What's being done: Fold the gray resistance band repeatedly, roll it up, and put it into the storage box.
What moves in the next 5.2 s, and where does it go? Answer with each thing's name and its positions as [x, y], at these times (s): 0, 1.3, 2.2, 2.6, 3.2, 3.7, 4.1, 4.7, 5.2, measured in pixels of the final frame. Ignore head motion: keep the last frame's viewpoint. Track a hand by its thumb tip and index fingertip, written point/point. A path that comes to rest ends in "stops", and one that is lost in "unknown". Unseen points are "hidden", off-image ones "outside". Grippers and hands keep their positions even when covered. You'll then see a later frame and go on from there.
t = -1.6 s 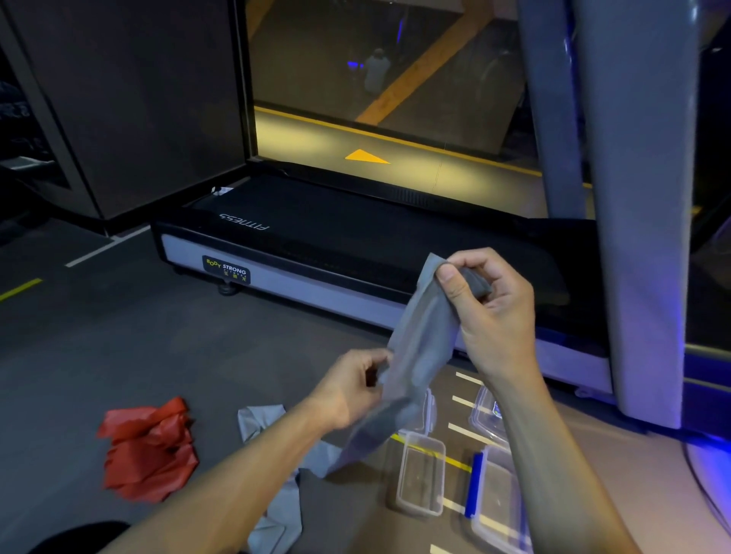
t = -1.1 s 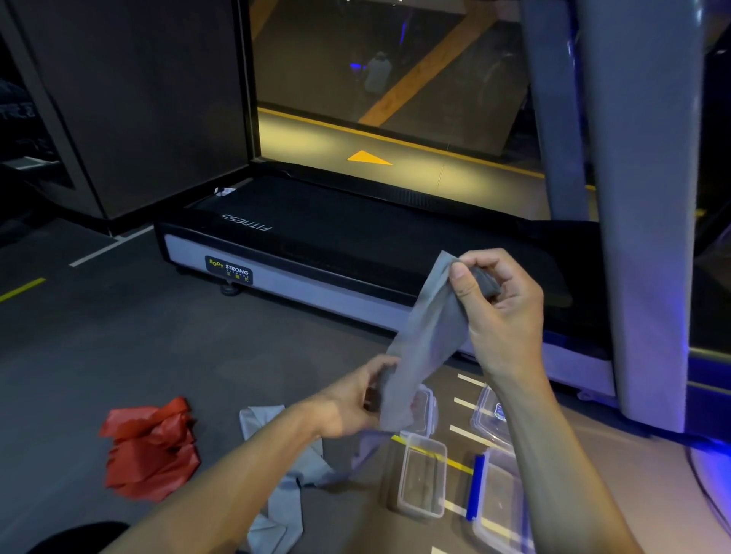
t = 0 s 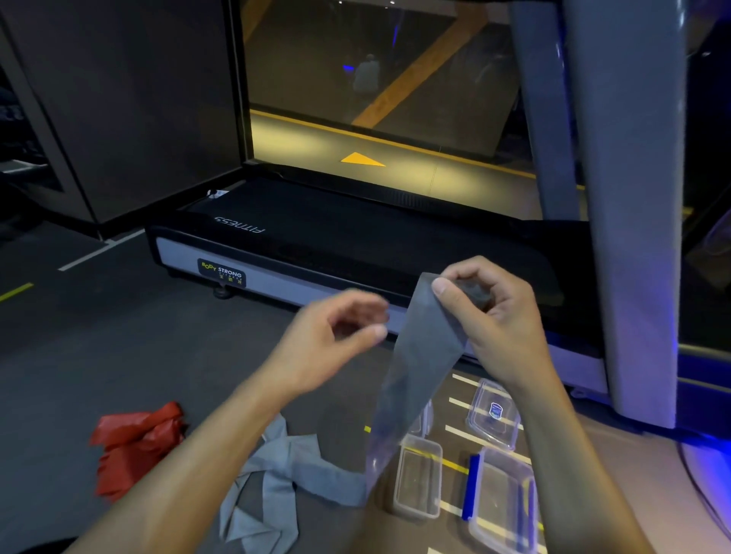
gray resistance band: [405, 377] [371, 364] [370, 407] [352, 398] [382, 385] [414, 400] [412, 403] [409, 401] [395, 399]
left hand: [383, 333]/[387, 306] [360, 281]/[366, 292] [379, 324]/[378, 312] [373, 329]/[350, 305] [386, 377]/[404, 360] [374, 416]/[382, 416] [373, 417]/[368, 423] [373, 406]/[359, 419] [373, 382]/[370, 398]
right hand: [434, 285]/[437, 290] [411, 301]/[409, 305] [385, 314]/[377, 293] [373, 323]/[366, 312] [411, 307]/[410, 305] [479, 293]/[474, 291] [484, 294]/[487, 293] [497, 296]/[499, 295] [482, 311]/[483, 314]

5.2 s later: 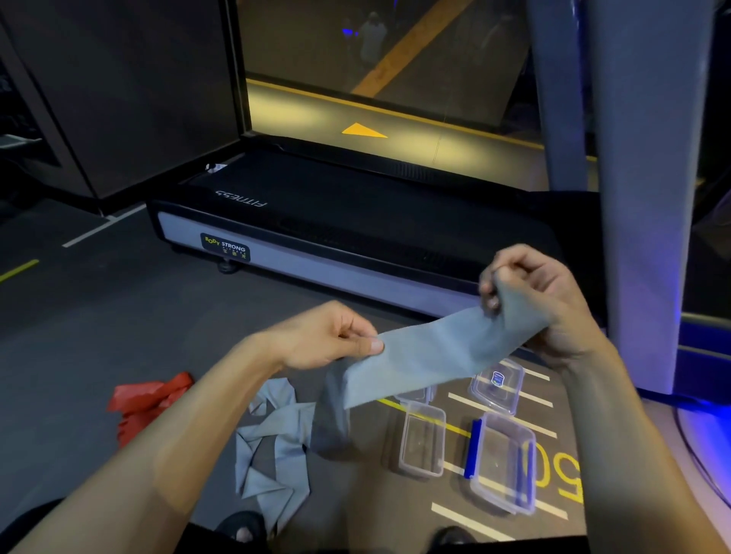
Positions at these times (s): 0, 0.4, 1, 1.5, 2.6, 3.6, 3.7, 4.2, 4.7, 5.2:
gray resistance band: [405, 361] [375, 375] [367, 392] [376, 374] [374, 365] [351, 386] [350, 391] [358, 391] [348, 396] [357, 387]
left hand: [383, 346]/[380, 361] [374, 353]/[356, 366] [387, 364]/[372, 372] [381, 366]/[351, 370] [342, 343]/[329, 361] [359, 360]/[346, 371] [363, 363]/[351, 374] [363, 361]/[348, 366] [367, 365]/[343, 370] [370, 364]/[359, 369]
right hand: [492, 274]/[494, 276] [412, 343]/[413, 340] [394, 358]/[396, 357] [428, 322]/[432, 324] [468, 316]/[466, 318] [399, 327]/[402, 327] [382, 337]/[384, 337] [372, 351]/[372, 351] [373, 356]/[374, 356] [395, 326]/[398, 328]

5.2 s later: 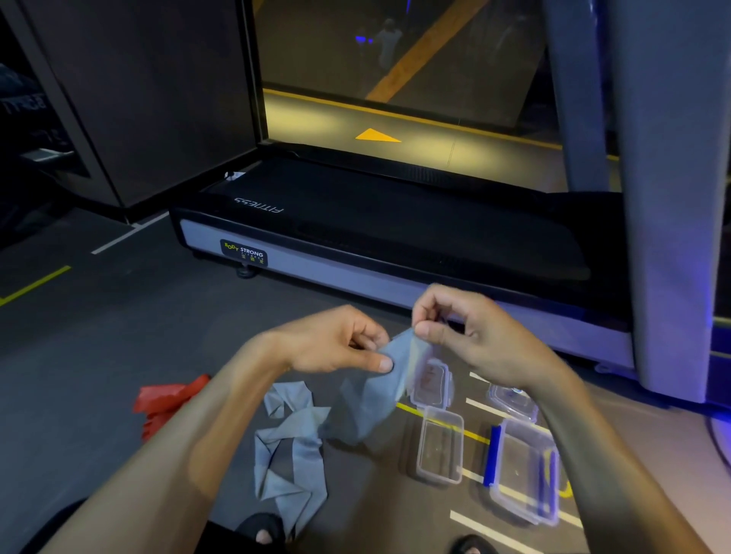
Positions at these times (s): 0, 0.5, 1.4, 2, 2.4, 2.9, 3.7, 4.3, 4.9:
gray resistance band: [377, 391] [388, 369] [393, 345] [389, 375] [374, 387] [371, 380] [378, 378] [396, 364] [379, 365]
left hand: [389, 368]/[378, 372] [388, 354]/[384, 356] [384, 319]/[380, 335] [340, 340]/[329, 353] [390, 355]/[375, 366] [392, 347]/[380, 356] [394, 343]/[380, 353] [382, 352]/[378, 358] [381, 345]/[379, 342]
right hand: [415, 330]/[418, 332] [447, 315]/[448, 318] [459, 318]/[457, 321] [491, 279]/[489, 283] [407, 334]/[409, 333] [387, 334]/[387, 337] [397, 350]/[399, 347] [423, 325]/[425, 325] [430, 317]/[431, 316]

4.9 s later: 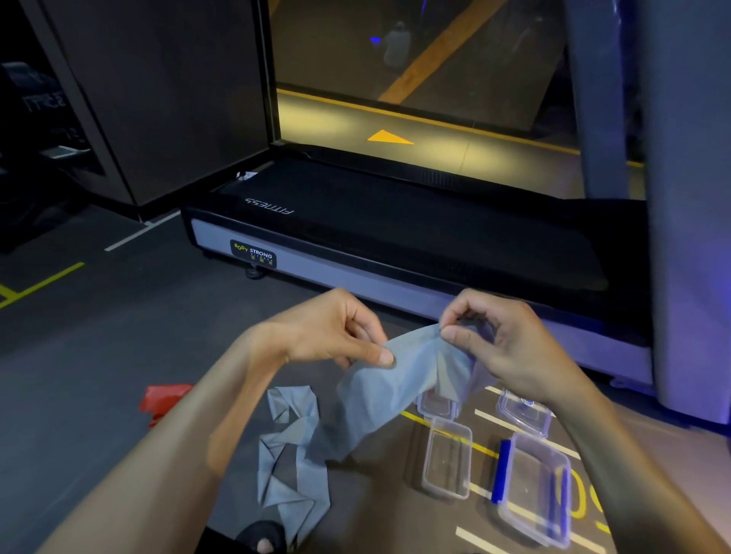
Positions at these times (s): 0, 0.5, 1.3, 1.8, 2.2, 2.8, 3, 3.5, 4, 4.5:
gray resistance band: [388, 383] [383, 380] [395, 386] [380, 369] [365, 354] [354, 384] [354, 392] [354, 396] [358, 370] [339, 418]
left hand: [391, 361]/[388, 358] [372, 361]/[372, 358] [380, 369]/[384, 353] [366, 350]/[373, 347] [353, 332]/[365, 331] [340, 374]/[330, 384] [343, 384]/[339, 386] [349, 377]/[343, 377] [338, 356]/[330, 361] [364, 388]/[362, 386]
right hand: [443, 333]/[443, 332] [446, 330]/[445, 329] [468, 343]/[470, 344] [463, 330]/[469, 331] [445, 311]/[445, 309] [421, 313]/[422, 314] [426, 315]/[427, 312] [447, 313]/[450, 311] [453, 346]/[449, 349] [379, 363]/[380, 363]

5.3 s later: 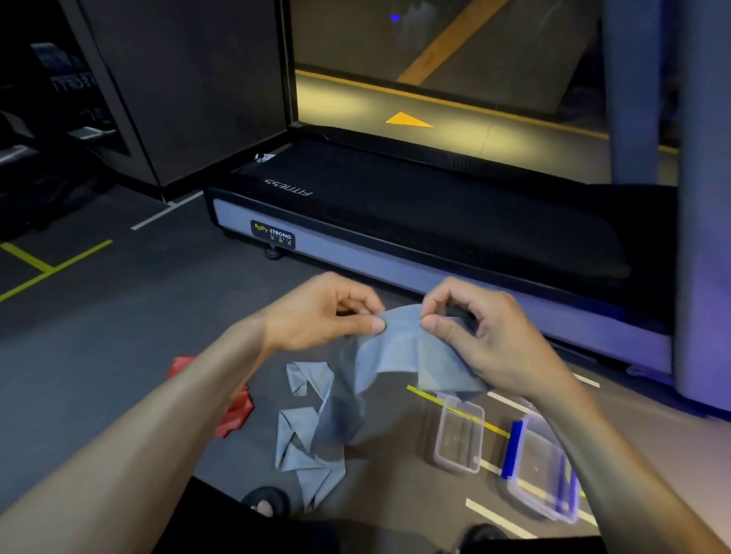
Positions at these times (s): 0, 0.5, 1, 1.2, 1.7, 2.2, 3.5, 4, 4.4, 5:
gray resistance band: [386, 350] [385, 331] [385, 326] [381, 330] [363, 361] [357, 368] [383, 351] [384, 346] [388, 341] [386, 338]
left hand: [382, 327]/[383, 327] [385, 309]/[384, 299] [370, 309]/[362, 326] [360, 309]/[359, 322] [386, 322]/[378, 339] [379, 335]/[369, 345] [382, 330]/[371, 339] [381, 325]/[361, 334] [381, 326]/[372, 324] [379, 311]/[365, 320]
right hand: [423, 321]/[426, 321] [430, 305]/[434, 305] [441, 300]/[445, 300] [442, 308]/[446, 308] [412, 333]/[411, 337] [406, 338]/[405, 341] [426, 311]/[429, 312] [433, 315]/[438, 318] [442, 317]/[445, 319] [443, 317]/[445, 317]

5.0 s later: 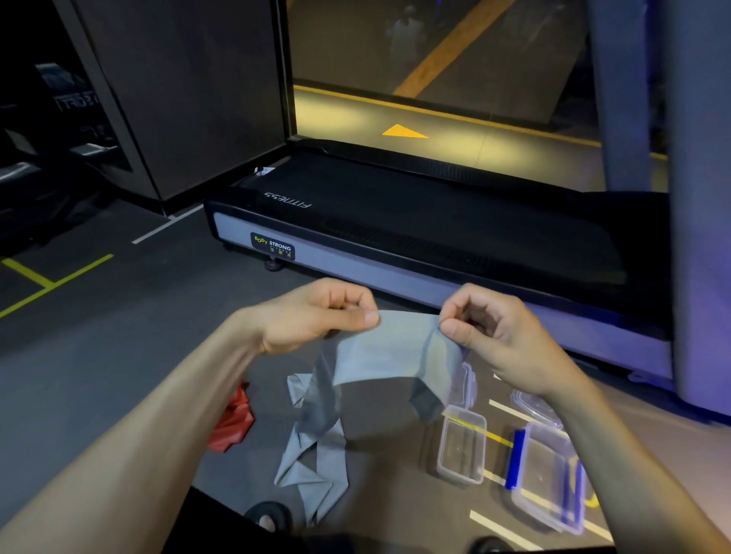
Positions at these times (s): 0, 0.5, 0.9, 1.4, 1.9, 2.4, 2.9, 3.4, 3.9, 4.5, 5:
gray resistance band: [386, 348] [384, 356] [382, 356] [364, 387] [379, 369] [385, 366] [387, 358] [393, 358] [392, 351] [389, 353] [378, 370]
left hand: [378, 322]/[364, 331] [372, 337]/[362, 345] [372, 331]/[368, 344] [384, 351]/[364, 361] [375, 352]/[369, 357] [372, 348]/[369, 352] [372, 332]/[368, 347] [373, 341]/[367, 352] [373, 329]/[373, 344] [362, 329]/[362, 340] [372, 340]/[368, 349]
right hand: [441, 327]/[443, 327] [440, 334]/[442, 335] [435, 343]/[437, 344] [385, 343]/[385, 345] [408, 329]/[411, 333] [430, 325]/[432, 328] [433, 332]/[435, 332] [445, 326]/[447, 325] [455, 318]/[456, 317] [447, 333]/[450, 335] [434, 353]/[437, 358]

